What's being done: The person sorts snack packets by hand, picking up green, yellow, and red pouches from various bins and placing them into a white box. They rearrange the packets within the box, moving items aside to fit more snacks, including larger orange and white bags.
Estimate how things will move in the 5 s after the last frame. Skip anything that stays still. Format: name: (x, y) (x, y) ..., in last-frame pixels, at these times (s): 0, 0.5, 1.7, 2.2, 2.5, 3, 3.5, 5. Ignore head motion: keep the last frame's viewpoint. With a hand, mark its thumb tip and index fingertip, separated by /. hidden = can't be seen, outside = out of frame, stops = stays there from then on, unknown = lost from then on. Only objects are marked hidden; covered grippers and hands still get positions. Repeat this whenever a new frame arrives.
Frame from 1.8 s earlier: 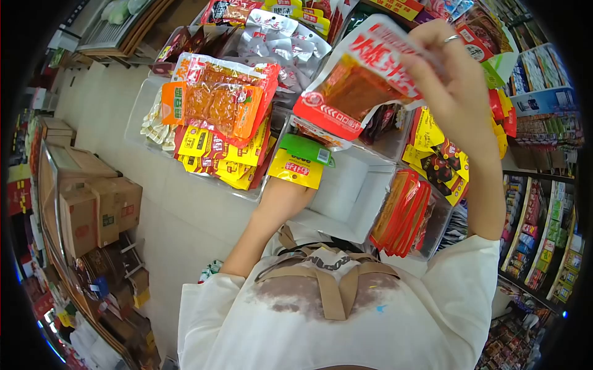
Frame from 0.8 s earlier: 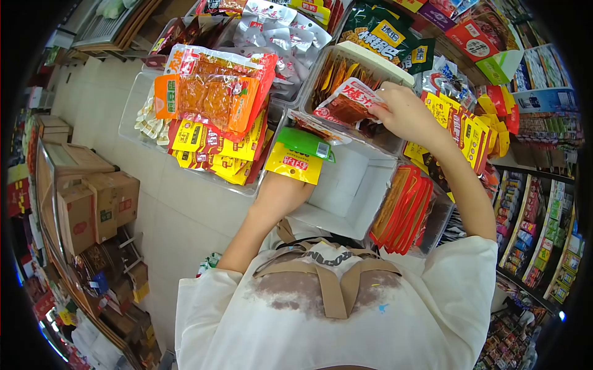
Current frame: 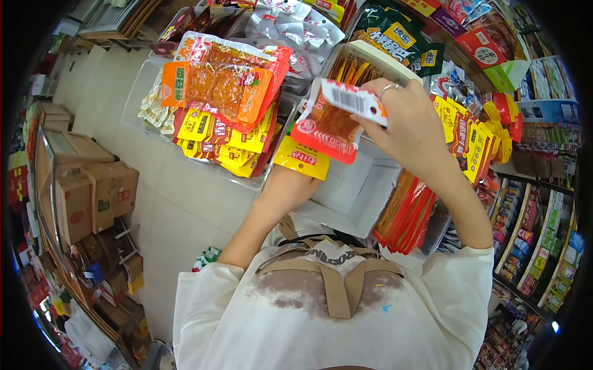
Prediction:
red and white snack pouch: (335, 118) (320, 131) (327, 114) (326, 123) (321, 120) (333, 126) (329, 125) (319, 131)
left hand: (322, 171)/(323, 157) (321, 169)/(324, 157) (315, 177)/(320, 168) (322, 171)/(321, 162) (320, 177)/(323, 167) (322, 186)/(317, 170) stops
right hand: (361, 116)/(366, 94) (346, 137)/(344, 118) (334, 143)/(328, 129) (351, 126)/(351, 103) (340, 138)/(336, 107) (352, 136)/(346, 119) (353, 156)/(352, 129) (350, 170)/(341, 161)

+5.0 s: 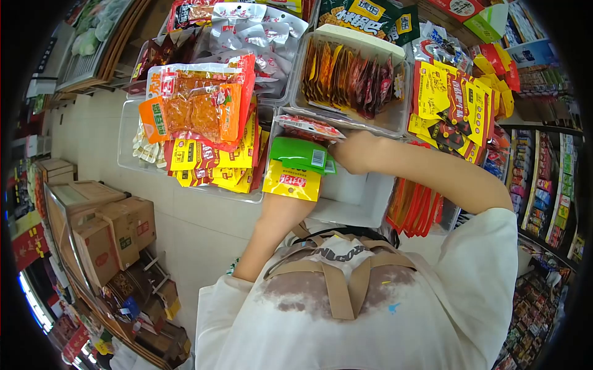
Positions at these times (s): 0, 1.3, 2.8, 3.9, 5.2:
green and yellow snack packets: (296, 168) (292, 180) (296, 167) stops
left hand: (319, 181)/(313, 170) (313, 203)/(307, 194) (321, 174)/(324, 156) (321, 177)/(322, 161) (327, 175)/(322, 160)
right hand: (349, 160)/(338, 152) (315, 164)/(298, 141) (340, 135)/(341, 127) (338, 136)/(339, 129) (353, 161)/(341, 151)

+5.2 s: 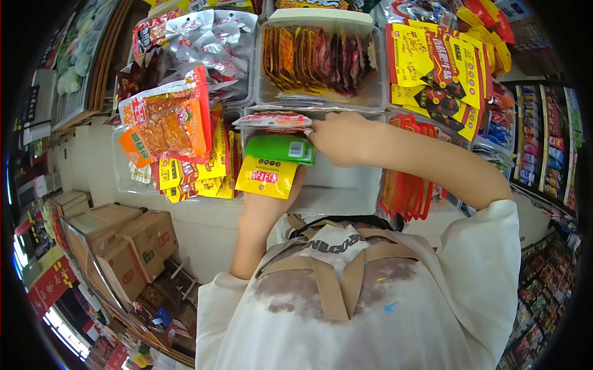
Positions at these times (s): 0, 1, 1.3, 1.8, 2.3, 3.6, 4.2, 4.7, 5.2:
green and yellow snack packets: (273, 165) (271, 162) (274, 155) stops
red and white snack pouch: (165, 104) (165, 104) (165, 104) (165, 104) (165, 104) (165, 104) (161, 103) (158, 83) outside
left hand: (306, 168)/(299, 153) (296, 167)/(294, 161) (296, 161)/(296, 144) (293, 159)/(296, 141) (297, 177)/(288, 169) (291, 171)/(285, 159) (292, 172)/(285, 163) (293, 173)/(288, 165) (295, 176)/(289, 161)
right hand: (335, 147)/(321, 138) (323, 168)/(317, 166) (342, 175)/(321, 171) (322, 175)/(320, 167) (320, 175)/(312, 158) (124, 73)/(116, 81) (150, 101)/(158, 81) (150, 63)/(158, 57) outside

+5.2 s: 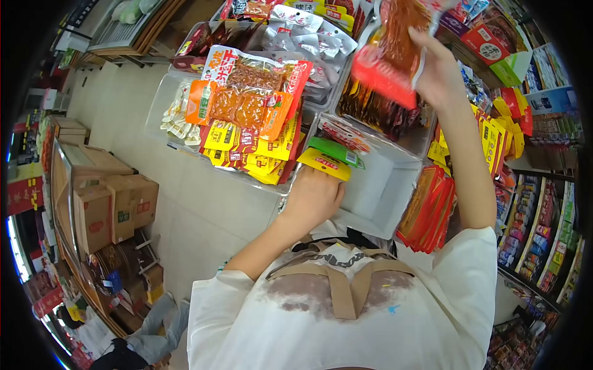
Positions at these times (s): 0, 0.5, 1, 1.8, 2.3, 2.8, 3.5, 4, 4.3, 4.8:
green and yellow snack packets: (329, 159) (324, 163) (318, 164) (319, 174) (320, 181) (321, 181) (321, 178) (323, 177) (325, 168) (323, 172)
red and white snack pouch: (398, 42) (348, 147) (352, 165) (346, 167) (331, 161) (333, 158) (333, 158) (334, 157) stops
left hand: (340, 186)/(339, 172) (341, 187)/(337, 172) (341, 188)/(336, 176) (338, 197)/(333, 192) (337, 203)/(333, 191) (337, 201)/(335, 190) (339, 199)/(336, 188) (339, 196)/(336, 186) (343, 189)/(335, 179) (343, 188)/(338, 179)
right hand: (412, 26)/(392, 17) (375, 159)/(378, 143) (377, 178)/(375, 152) (378, 179)/(375, 168) (355, 174)/(356, 171) (371, 162)/(372, 152) (370, 152)/(367, 153) (370, 196)/(367, 185) (384, 181)/(372, 176) (421, 173)/(409, 165)

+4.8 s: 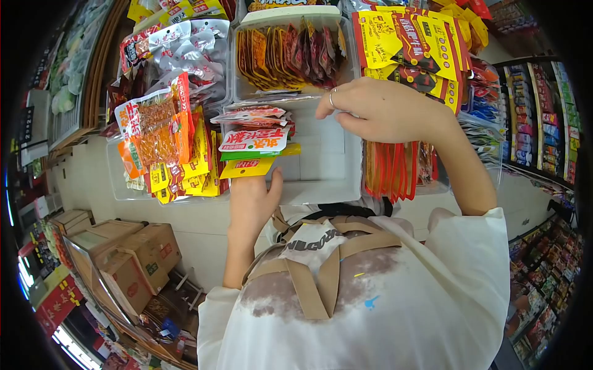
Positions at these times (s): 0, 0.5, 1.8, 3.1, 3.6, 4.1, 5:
green and yellow snack packets: (250, 163) (252, 156) (258, 158) (254, 162) (255, 165) (257, 171) (258, 178)
red and white snack pouch: (155, 116) (155, 116) (144, 89) (295, 100) (281, 114) (255, 129) (246, 127)
left hand: (278, 169)/(270, 161) (273, 169)/(267, 159) (277, 170)/(273, 161) (276, 170)/(272, 162) (276, 172)/(273, 160) (277, 179)/(274, 167) (278, 187)/(275, 176)
right hand: (343, 116)/(327, 112) (229, 93)/(219, 96) (124, 60)/(129, 53) (328, 98)/(310, 79) (322, 122)/(304, 99) (305, 126)/(289, 107) (279, 125)/(262, 101)

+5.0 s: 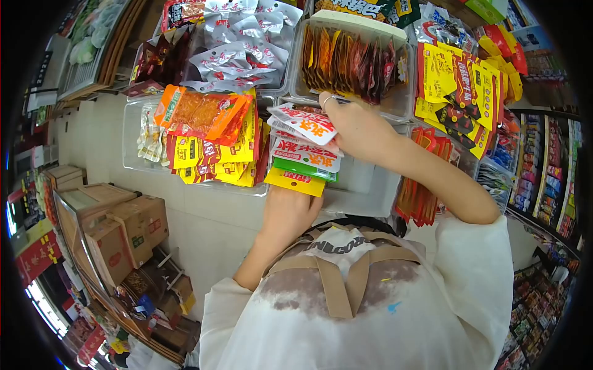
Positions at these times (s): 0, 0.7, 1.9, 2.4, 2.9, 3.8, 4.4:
green and yellow snack packets: (298, 178) (299, 177) (298, 179) (300, 175) (304, 174) (306, 171) (313, 166)
red and white snack pouch: (303, 124) (308, 124) (315, 123) (310, 122) stops
orange snack pouch: (203, 113) (203, 113) (203, 113) (203, 113) (203, 113) (187, 113) (172, 74)
right hand: (333, 131)/(321, 102) (339, 133)/(330, 115) (356, 154)/(352, 149) (349, 152)/(343, 143) (372, 176)/(371, 164) (210, 148)/(205, 103) (203, 83)/(212, 76)

